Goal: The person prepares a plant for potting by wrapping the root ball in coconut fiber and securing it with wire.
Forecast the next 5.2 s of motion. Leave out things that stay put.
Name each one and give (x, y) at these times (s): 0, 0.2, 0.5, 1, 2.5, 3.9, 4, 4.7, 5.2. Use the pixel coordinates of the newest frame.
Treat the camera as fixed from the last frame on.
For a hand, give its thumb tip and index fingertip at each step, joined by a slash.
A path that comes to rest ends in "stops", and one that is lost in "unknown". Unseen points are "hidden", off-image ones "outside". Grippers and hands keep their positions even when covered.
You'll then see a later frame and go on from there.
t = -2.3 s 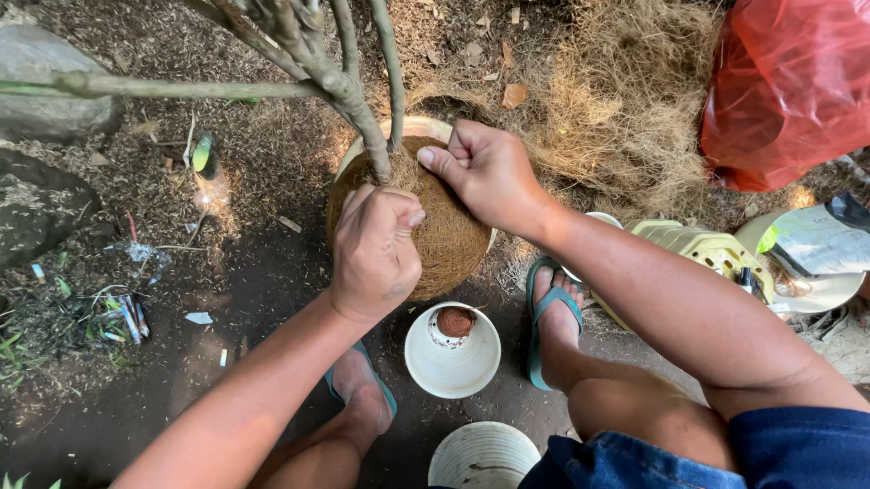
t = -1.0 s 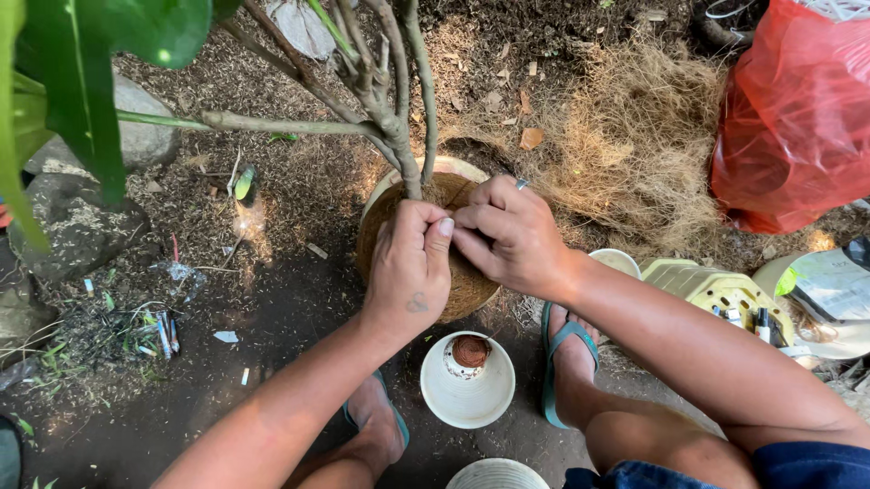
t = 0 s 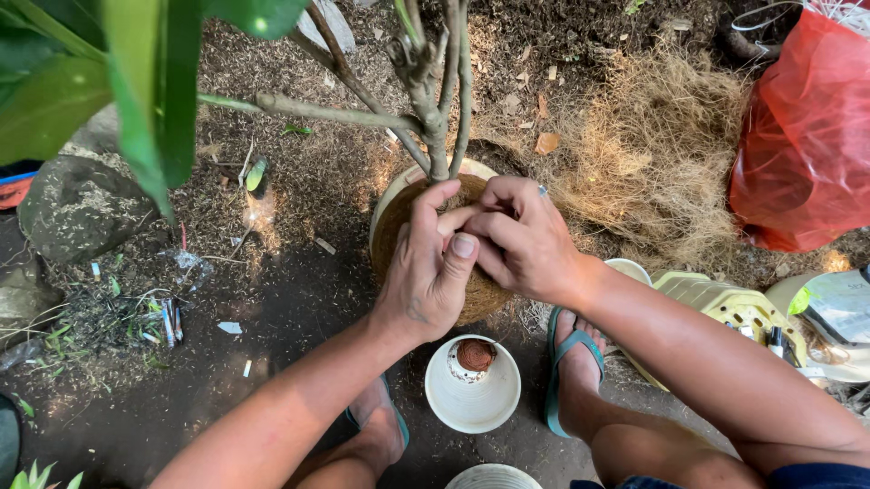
plant with coconut-fiber root ball: (428, 224) (428, 224) (436, 227) (435, 226) (462, 243) (437, 271) (427, 286) (184, 325) (230, 430)
thin brown binding twine: (472, 208) (473, 205) (472, 203) (468, 204) (463, 219) (523, 202) (533, 200) (498, 382) (493, 361)
left hand: (467, 237)/(453, 184) (472, 240)/(450, 185) (463, 251)/(450, 190) (455, 235)/(449, 194) (449, 233)/(444, 235) (415, 197)/(403, 202) (372, 194)/(371, 187) outside/(154, 183) outside/(130, 290)
right hand: (466, 241)/(472, 225) (476, 232)/(482, 222) (490, 204)/(498, 202) (478, 219)/(477, 203) (466, 197)/(509, 202) (533, 177)/(516, 165) (565, 165)/(533, 147) (663, 435)/(498, 309) (510, 390)/(501, 327)

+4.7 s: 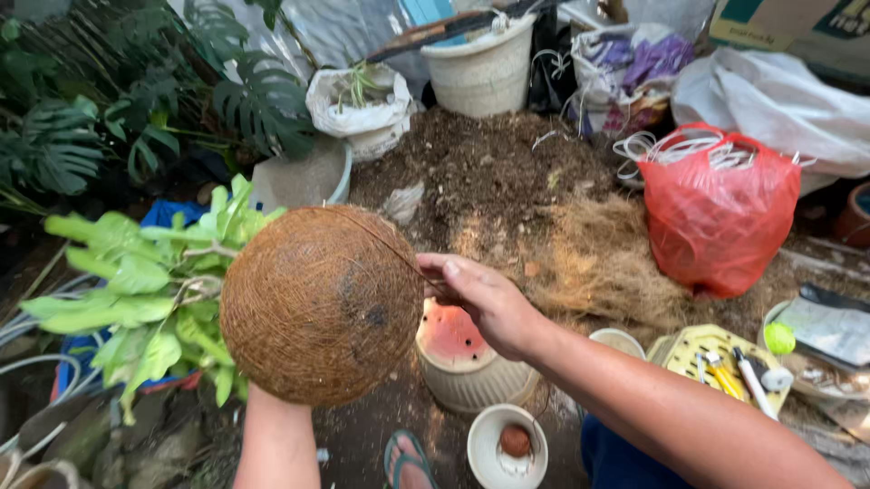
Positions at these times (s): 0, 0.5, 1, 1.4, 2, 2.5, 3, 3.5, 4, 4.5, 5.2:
plant with coconut-fiber root ball: (322, 304) (335, 338) (350, 382) (400, 369) (353, 345) (330, 348) (344, 333) (363, 345) (379, 355) (372, 351) (391, 365)
thin brown binding twine: (415, 272) (434, 304) (437, 360) (475, 367) (447, 409) (447, 345) (434, 348) (451, 328) (415, 397) (417, 412) (387, 396)
left hand: (275, 255)/(325, 250) (261, 282)/(320, 268) (244, 301)/(311, 274) (292, 299)/(329, 272) (258, 301)/(287, 290) (242, 314)/(272, 298) (245, 320)/(269, 292) (259, 329)/(269, 300) (334, 298)/(322, 308) (326, 303)/(316, 311) (364, 298)/(360, 311)
right hand: (453, 264)/(416, 261) (444, 316)/(433, 289) (460, 340)/(398, 367) (503, 328)/(436, 349) (436, 379)/(424, 272) (450, 331)/(434, 299) (450, 335)/(445, 328) (460, 307)/(455, 317) (459, 315)/(444, 322) (467, 322)/(450, 324) (453, 291)/(442, 263)

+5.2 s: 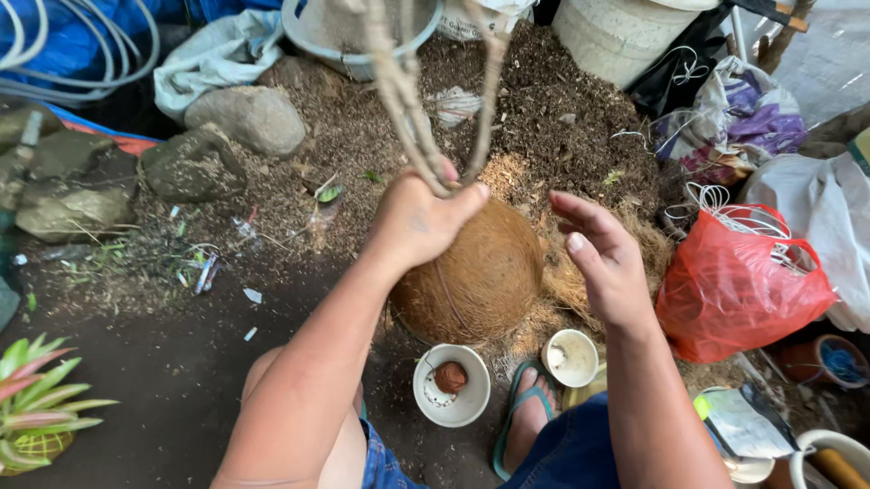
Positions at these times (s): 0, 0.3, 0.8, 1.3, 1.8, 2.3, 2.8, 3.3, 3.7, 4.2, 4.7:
plant with coconut-fiber root ball: (469, 272) (465, 286) (501, 270) (463, 232) (462, 248) (505, 235) (516, 242) (530, 236) (532, 241) (523, 239) (520, 237)
thin brown binding twine: (450, 299) (465, 313) (481, 310) (543, 238) (532, 249) (471, 320) (454, 295) (439, 273) (508, 228) (443, 292) (440, 291)
left hand: (483, 188)/(462, 199) (516, 234)/(487, 216) (495, 202)/(472, 203) (410, 184)/(418, 182) (416, 199)/(423, 192) (455, 202)/(450, 196) (481, 200)/(489, 201) (510, 233)/(497, 229) (501, 228)/(494, 233) (506, 224)/(498, 246) (496, 228)/(489, 251)
right hand: (569, 234)/(562, 199) (524, 245)/(517, 200) (558, 227)/(544, 215) (567, 236)/(560, 239) (541, 252)/(534, 253) (544, 255)/(558, 223) (516, 223)/(509, 192) (546, 209)/(543, 200) (546, 212)/(544, 207) (525, 220)/(529, 198) (526, 217)/(528, 199)

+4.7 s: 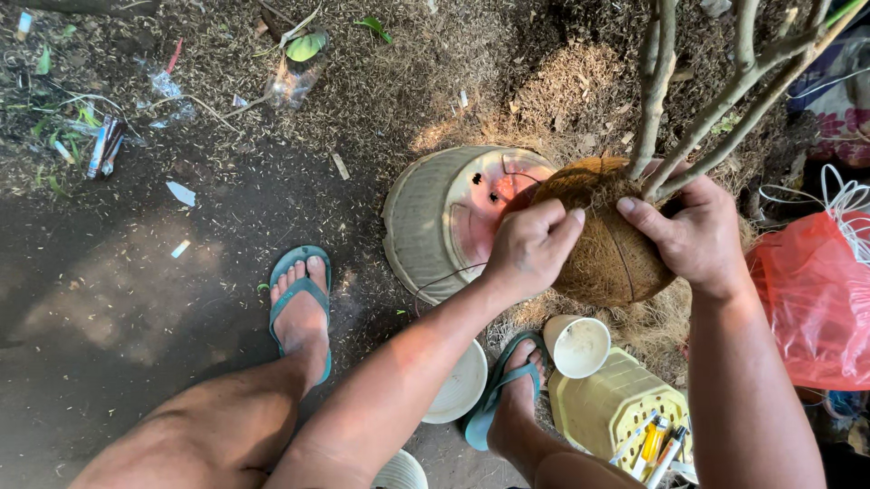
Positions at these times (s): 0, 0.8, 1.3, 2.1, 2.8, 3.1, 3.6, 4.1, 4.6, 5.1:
plant with coconut-fiber root ball: (606, 234) (595, 249) (601, 249) (578, 245) (535, 271) (557, 284) (562, 285) (565, 285) (548, 284) (545, 286)
thin brown binding twine: (469, 269) (615, 265) (615, 269) (593, 251) (576, 236) (603, 239) (608, 241) (587, 236) (601, 250) (586, 254)
left hand: (581, 213)/(554, 237) (612, 165)/(627, 156) (598, 178)/(603, 176) (564, 210)/(543, 199) (512, 228)/(533, 196) (523, 254)/(551, 209) (529, 256)/(554, 215) (535, 258)/(558, 222) (516, 242)/(540, 205) (516, 243)/(539, 205)
right hand: (625, 205)/(637, 177) (633, 238)/(645, 212) (643, 242)/(648, 197) (641, 266)/(631, 193) (601, 265)/(584, 246) (614, 280)/(606, 257) (619, 273)/(609, 268) (601, 273)/(604, 265) (611, 285)/(600, 263) (598, 288)/(596, 282)

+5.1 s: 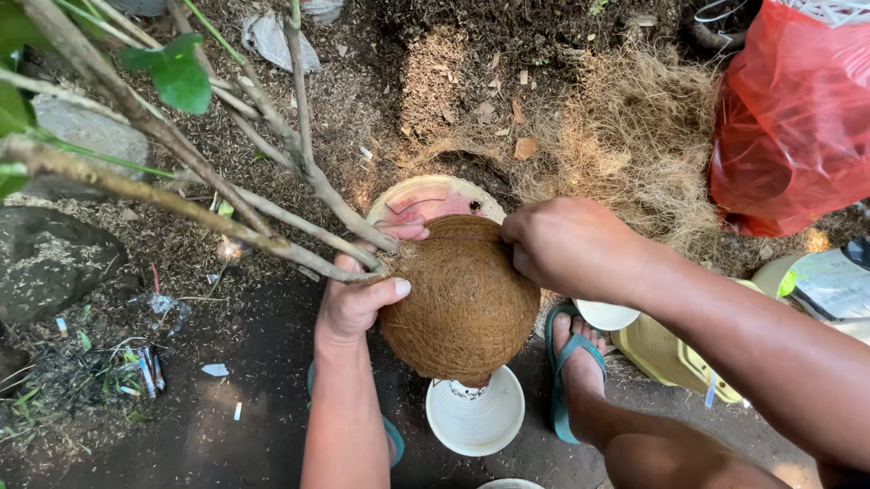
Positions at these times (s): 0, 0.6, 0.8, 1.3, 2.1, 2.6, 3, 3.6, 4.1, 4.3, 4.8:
plant with coconut-fiber root ball: (458, 299) (434, 288) (432, 291) (385, 289) (429, 300) (426, 299) (432, 285) (424, 269) (429, 260) (423, 265) (426, 252)
thin brown binding twine: (492, 231) (496, 231) (494, 236) (465, 289) (518, 273) (516, 279) (519, 259) (515, 243) (501, 274) stops
left hand: (397, 290)/(411, 228) (356, 274)/(372, 216) (355, 268)/(371, 213) (313, 252)/(336, 221) (358, 284)/(360, 232) (357, 280)/(355, 233) (360, 260)/(361, 220) (352, 234)/(358, 215) (359, 216)/(378, 199) (356, 223)/(373, 206) (354, 218)/(365, 202)
right hand: (521, 256)/(522, 247) (511, 264)/(515, 248) (510, 262)/(514, 251) (466, 266)/(475, 245) (530, 297)/(536, 290) (525, 294)/(529, 288) (527, 273)/(528, 270) (518, 252)/(520, 244) (505, 294)/(504, 280) (562, 238)/(558, 226) (515, 286)/(504, 270)

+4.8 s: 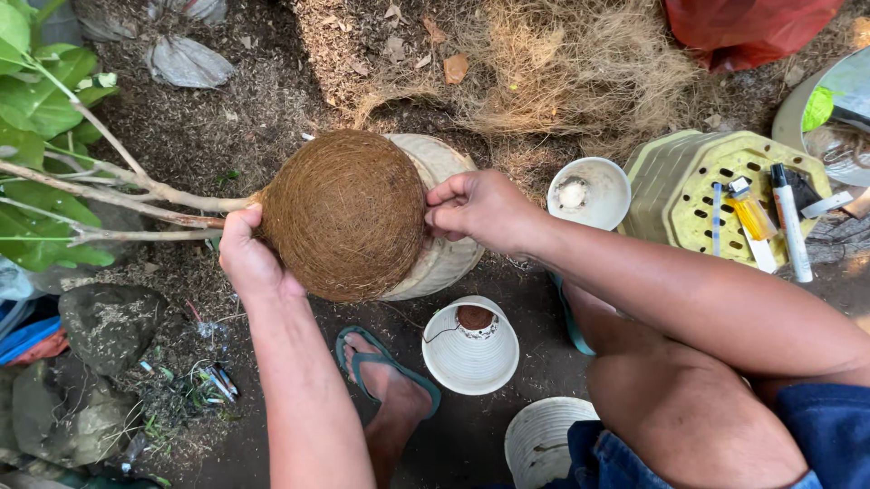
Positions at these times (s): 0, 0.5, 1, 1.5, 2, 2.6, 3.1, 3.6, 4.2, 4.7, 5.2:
plant with coconut-fiber root ball: (341, 215) (345, 214) (347, 211) (347, 204) (361, 189) (357, 190) (355, 188) (357, 180) (357, 174) stops
thin brown binding twine: (427, 215) (428, 214) (428, 211) (428, 243) (438, 229) (437, 226) (434, 222) (432, 232) (422, 243) stops
left hand: (250, 210)/(261, 190) (256, 212)/(269, 190) (255, 210)/(268, 188) (260, 206)/(266, 188) (271, 191)/(278, 181) (266, 197)/(268, 185) (265, 202)/(264, 191) (270, 191)/(268, 188) (272, 194)/(263, 200) stops
right hand: (432, 219)/(429, 206) (436, 216)/(432, 204) (432, 218)/(434, 205) (434, 240)/(427, 219) (442, 224)/(430, 213) (440, 218)/(431, 216) (441, 216)/(429, 200) (438, 231)/(430, 194) (427, 238)/(424, 177) (427, 239)/(420, 177) (421, 238)/(425, 165)

